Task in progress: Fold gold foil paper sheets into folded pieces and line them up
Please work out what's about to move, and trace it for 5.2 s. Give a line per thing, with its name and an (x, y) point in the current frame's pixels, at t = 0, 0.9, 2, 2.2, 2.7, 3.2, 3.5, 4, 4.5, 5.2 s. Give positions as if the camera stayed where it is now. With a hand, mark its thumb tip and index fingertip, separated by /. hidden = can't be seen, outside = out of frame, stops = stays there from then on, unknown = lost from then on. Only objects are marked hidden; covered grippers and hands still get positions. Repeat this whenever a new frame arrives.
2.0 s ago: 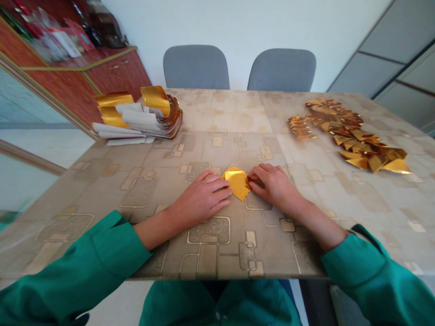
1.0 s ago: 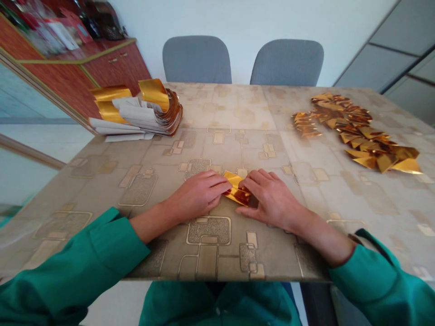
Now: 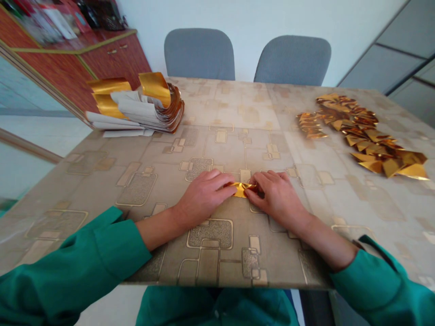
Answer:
left hand: (234, 192)/(235, 191) (221, 200)/(227, 197) (231, 200)/(227, 198) (230, 196)/(226, 195) (229, 192)/(221, 194) (229, 192)/(221, 194) (229, 191)/(221, 193) (237, 195)/(238, 192) (235, 204)/(240, 198) (219, 206)/(227, 200)
right hand: (248, 188)/(254, 190) (255, 189)/(253, 186) (250, 200)/(250, 198) (248, 193)/(252, 198) (248, 191)/(253, 196) (246, 189)/(254, 196) (246, 189)/(254, 195) (247, 188)/(256, 194) (250, 189)/(252, 191) (242, 191)/(249, 191)

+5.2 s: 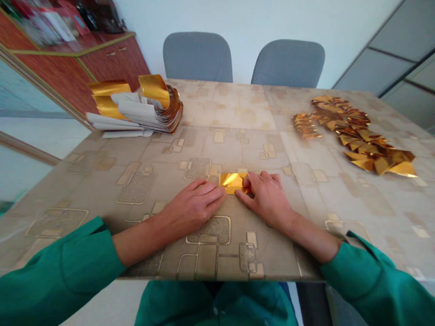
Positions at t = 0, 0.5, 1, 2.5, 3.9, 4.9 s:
gold foil paper sheet with white back: (235, 183) (234, 183) (234, 183) (238, 191) (233, 196) (241, 196)
left hand: (218, 203)/(225, 198) (222, 203)/(228, 197) (215, 202)/(223, 196) (230, 203)/(230, 204) (228, 199)/(231, 190) (232, 206)/(236, 202)
right hand: (239, 189)/(246, 189) (248, 190)/(247, 190) (254, 191)/(247, 186) (247, 186)/(248, 190) (241, 192)/(242, 196) (251, 202)/(259, 208)

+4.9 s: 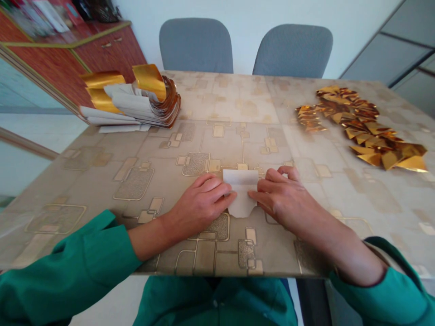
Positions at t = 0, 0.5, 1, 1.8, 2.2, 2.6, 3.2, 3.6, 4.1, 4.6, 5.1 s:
gold foil paper sheet with white back: (241, 192) (241, 191) (242, 189) (239, 191) (240, 191) (240, 191) (242, 191) (241, 198) (244, 198) (244, 197) (246, 199)
left hand: (231, 202)/(235, 198) (218, 195)/(224, 193) (237, 217)/(244, 202) (220, 220)/(227, 198) (231, 211)/(233, 196) (221, 210)/(223, 193) (236, 189)/(240, 170) (236, 189)/(236, 193) (238, 206)/(239, 193) (237, 196)/(234, 195) (239, 211)/(243, 197)
right hand: (251, 198)/(259, 204) (262, 203)/(257, 205) (248, 195)/(261, 209) (249, 189)/(254, 192) (249, 188)/(253, 192) (254, 188)/(256, 192) (254, 185)/(250, 167) (251, 184)/(249, 190) (253, 194)/(250, 193) (256, 189)/(256, 193) (247, 187)/(251, 193)

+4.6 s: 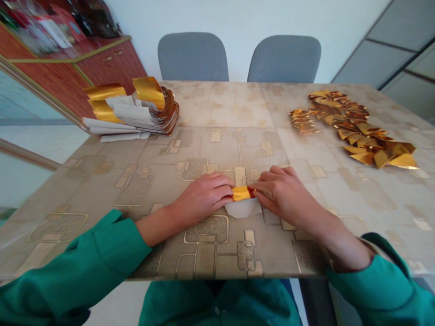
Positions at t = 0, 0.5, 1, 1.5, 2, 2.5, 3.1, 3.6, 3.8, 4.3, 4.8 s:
gold foil paper sheet with white back: (242, 199) (244, 202) (241, 197) (236, 191) (236, 189) stops
left hand: (235, 199)/(232, 198) (237, 214)/(241, 199) (230, 210)/(238, 211) (236, 218)/(233, 203) (234, 201)/(232, 203) (236, 196)/(225, 197) (237, 197)/(224, 193) (231, 209)/(234, 203) (224, 206)/(233, 201) (227, 212)/(235, 206) (235, 203)/(236, 200)
right hand: (253, 191)/(254, 196) (245, 190)/(249, 195) (242, 186)/(244, 192) (242, 206)/(241, 205) (241, 212)/(243, 207) (240, 203)/(247, 208) (241, 199)/(247, 204) (243, 199)/(247, 204) (244, 200)/(249, 204) (244, 201)/(247, 205) (258, 205)/(248, 198)

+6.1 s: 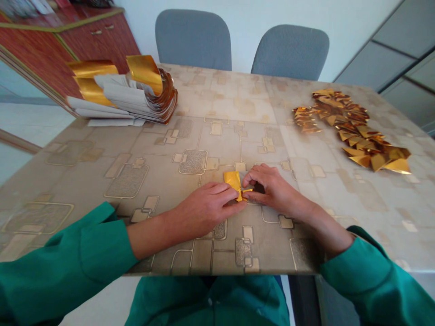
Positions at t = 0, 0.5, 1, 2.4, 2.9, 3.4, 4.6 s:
left hand: (232, 210)/(244, 204) (231, 211)/(244, 204) (231, 207)/(239, 205) (236, 197)/(232, 196) (237, 203)/(232, 197) (239, 204)/(238, 200) (236, 190)/(239, 183)
right hand: (243, 192)/(245, 189) (251, 186)/(250, 171) (255, 182)/(250, 173) (242, 198)/(244, 199) (243, 198)/(246, 196) (245, 197)/(247, 196) (244, 189)/(240, 191)

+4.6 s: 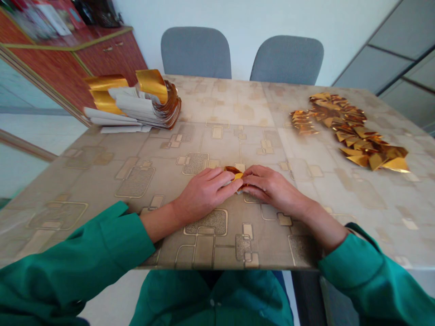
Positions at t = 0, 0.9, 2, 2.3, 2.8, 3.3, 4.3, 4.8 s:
left hand: (235, 188)/(238, 182) (230, 189)/(229, 189) (232, 207)/(239, 195) (228, 208)/(239, 199) (229, 208)/(240, 199) (229, 209)/(240, 201) (226, 192)/(225, 192) (224, 187)/(221, 188)
right hand: (243, 188)/(239, 190) (245, 193)/(238, 191) (239, 192)/(244, 192) (241, 189)/(243, 179) (245, 184)/(248, 161) (247, 185)/(248, 163) (242, 193)/(234, 186) (237, 188)/(235, 185)

